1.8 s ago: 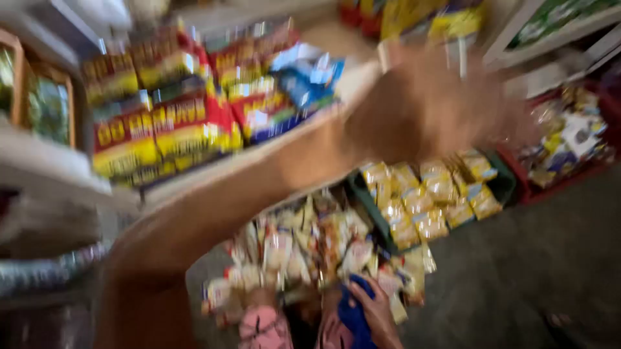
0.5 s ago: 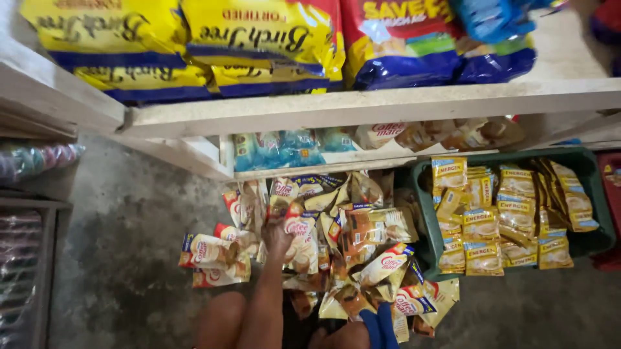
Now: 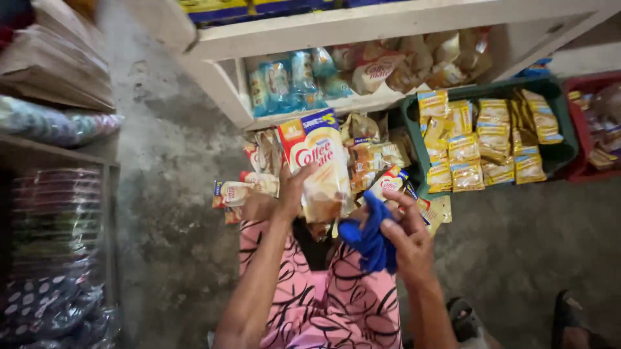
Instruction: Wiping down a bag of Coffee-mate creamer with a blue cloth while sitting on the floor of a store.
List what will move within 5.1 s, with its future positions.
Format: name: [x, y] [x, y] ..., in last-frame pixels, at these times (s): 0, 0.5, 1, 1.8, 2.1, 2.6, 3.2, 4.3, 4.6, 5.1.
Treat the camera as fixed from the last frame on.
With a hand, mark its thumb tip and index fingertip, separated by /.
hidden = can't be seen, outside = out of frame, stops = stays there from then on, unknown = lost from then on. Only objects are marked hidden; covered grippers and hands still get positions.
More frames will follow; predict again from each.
blue cloth: [371, 238] [357, 254] [352, 276] [294, 315] [312, 318] [306, 265] [300, 303] [336, 299] [320, 300] [302, 322]
large Coffee-mate creamer bag: [316, 167] [318, 212] [307, 229] [284, 257] [292, 255] [281, 263] [283, 250] [290, 240] [257, 228] [237, 232]
left hand: [313, 168]/[304, 154] [282, 206]/[301, 222] [262, 235]/[286, 223] [250, 270]/[278, 252] [254, 272]/[263, 242] [234, 267]/[264, 238] [236, 254]/[266, 235] [295, 277]/[287, 245] [254, 256]/[274, 227] [220, 270]/[260, 224]
right hand: [382, 226]/[385, 193] [299, 264]/[297, 238] [304, 278]/[277, 260] [250, 319]/[234, 302] [234, 330]/[229, 296] [295, 287]/[278, 270] [264, 316]/[245, 290] [313, 249]/[319, 214] [312, 273]/[302, 250] [306, 309]/[297, 292]

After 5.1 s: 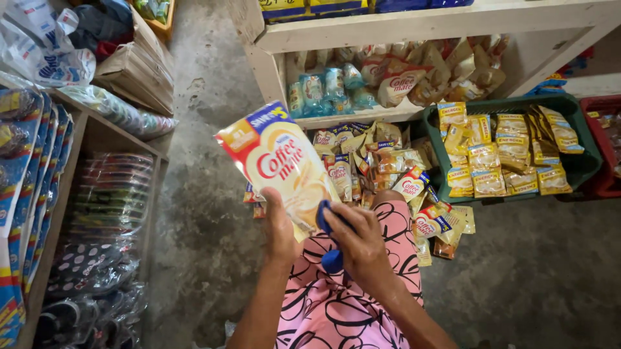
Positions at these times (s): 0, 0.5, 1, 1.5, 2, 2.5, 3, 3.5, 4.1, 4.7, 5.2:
blue cloth: [331, 238] [338, 223] [327, 213] [331, 217] [312, 233] [322, 207] [318, 248] [315, 226] [339, 241] [344, 240] [326, 223]
large Coffee-mate creamer bag: [279, 170] [282, 172] [294, 178] [283, 173] [275, 178] [271, 182] [268, 174] [261, 163] [255, 156] [318, 158] [288, 160]
left hand: [267, 194]/[295, 169] [265, 188]/[296, 168] [269, 197]/[301, 178] [306, 192]/[295, 183] [277, 181]/[284, 173] [277, 186]/[283, 178] [279, 180]/[282, 173] [281, 175]/[268, 165] [297, 184]/[270, 163] [335, 194]/[317, 182] [287, 184]/[299, 168]
right hand: [333, 230]/[327, 210] [317, 252]/[304, 228] [322, 201]/[313, 184] [315, 186]/[309, 163] [310, 227]/[298, 211] [325, 198]/[310, 186] [316, 211]/[308, 186] [309, 233]/[298, 211] [350, 207]/[345, 187] [337, 196]/[342, 194] [317, 230]/[319, 202]

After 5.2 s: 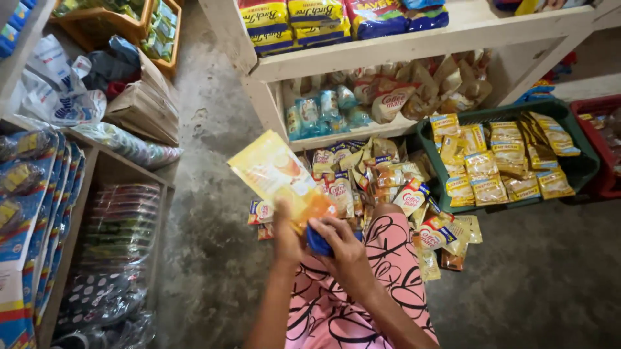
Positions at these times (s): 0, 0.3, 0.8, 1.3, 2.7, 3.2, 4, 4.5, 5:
blue cloth: [322, 240] [322, 230] [334, 242] [335, 231] [300, 224] [316, 247] [323, 226] [310, 248] [323, 233]
large Coffee-mate creamer bag: [284, 182] [298, 181] [311, 204] [310, 205] [271, 175] [271, 179] [253, 178] [269, 192] [265, 191]
left hand: [284, 204]/[295, 189] [284, 204]/[303, 195] [310, 220]/[305, 196] [311, 223]/[301, 195] [262, 189]/[271, 180] [256, 197]/[273, 187] [264, 198]/[255, 185] [256, 191]/[264, 187] [255, 190]/[262, 185]
right hand: [314, 248]/[314, 220] [323, 231]/[323, 205] [329, 176]/[324, 163] [330, 167]/[324, 149] [298, 222]/[282, 214] [297, 210]/[288, 202] [319, 221]/[308, 210] [304, 240]/[296, 229] [327, 213]/[313, 202]

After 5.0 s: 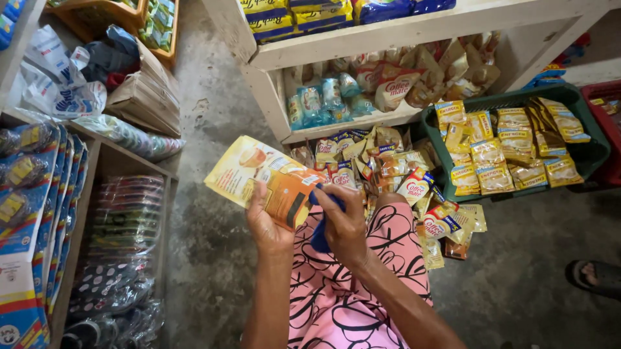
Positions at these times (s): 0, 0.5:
blue cloth: [322, 223] [303, 242]
large Coffee-mate creamer bag: [265, 181] [249, 177]
right hand: [326, 202]/[311, 191] [303, 228]/[301, 210]

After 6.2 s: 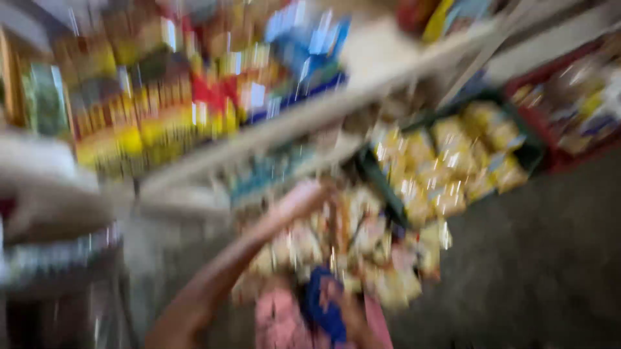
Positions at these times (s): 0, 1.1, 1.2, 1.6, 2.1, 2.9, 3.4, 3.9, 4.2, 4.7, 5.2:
blue cloth: [323, 302] [324, 265] [323, 269] [308, 266] [266, 341] [308, 338] [321, 313] [329, 323] [339, 315] outside outside
Coffee-mate creamer bag: hidden [273, 200] [272, 206] [245, 201] [209, 330] [276, 308] [269, 302] [261, 295] [255, 290] [243, 286] [258, 266]
left hand: [331, 202]/[334, 196] [286, 197]/[284, 199] [289, 191]/[290, 195] [235, 229]/[234, 218] [148, 316]/[160, 307] [273, 314]/[284, 302] unknown
right hand: [331, 288]/[324, 284] [350, 288]/[340, 274] [348, 282]/[337, 269] [326, 256]/[318, 252] [244, 307]/[246, 313] [295, 323]/[321, 296] [327, 308]/[339, 290] [337, 323]/[339, 305] [348, 295]/[345, 271] outside [207, 344]/[189, 328]

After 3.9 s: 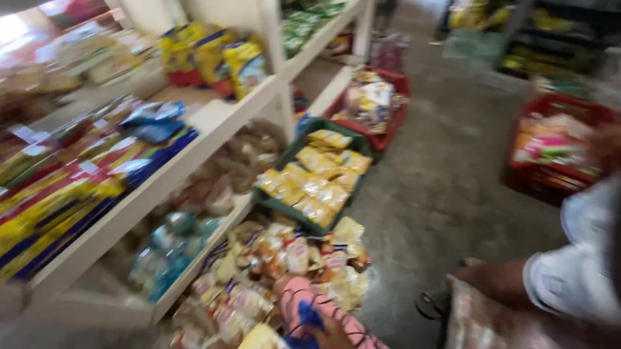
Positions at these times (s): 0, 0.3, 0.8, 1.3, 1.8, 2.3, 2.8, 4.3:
blue cloth: [306, 325] [294, 288] outside outside outside [204, 348] outside outside
Coffee-mate creamer bag: [231, 342] [222, 336] [203, 322] [214, 314] [194, 324] [183, 347] [175, 348] outside
right hand: [311, 318]/[304, 305] [288, 266]/[279, 255] outside [177, 335]/[154, 328] outside [175, 316]/[142, 305] [186, 326]/[157, 316] outside

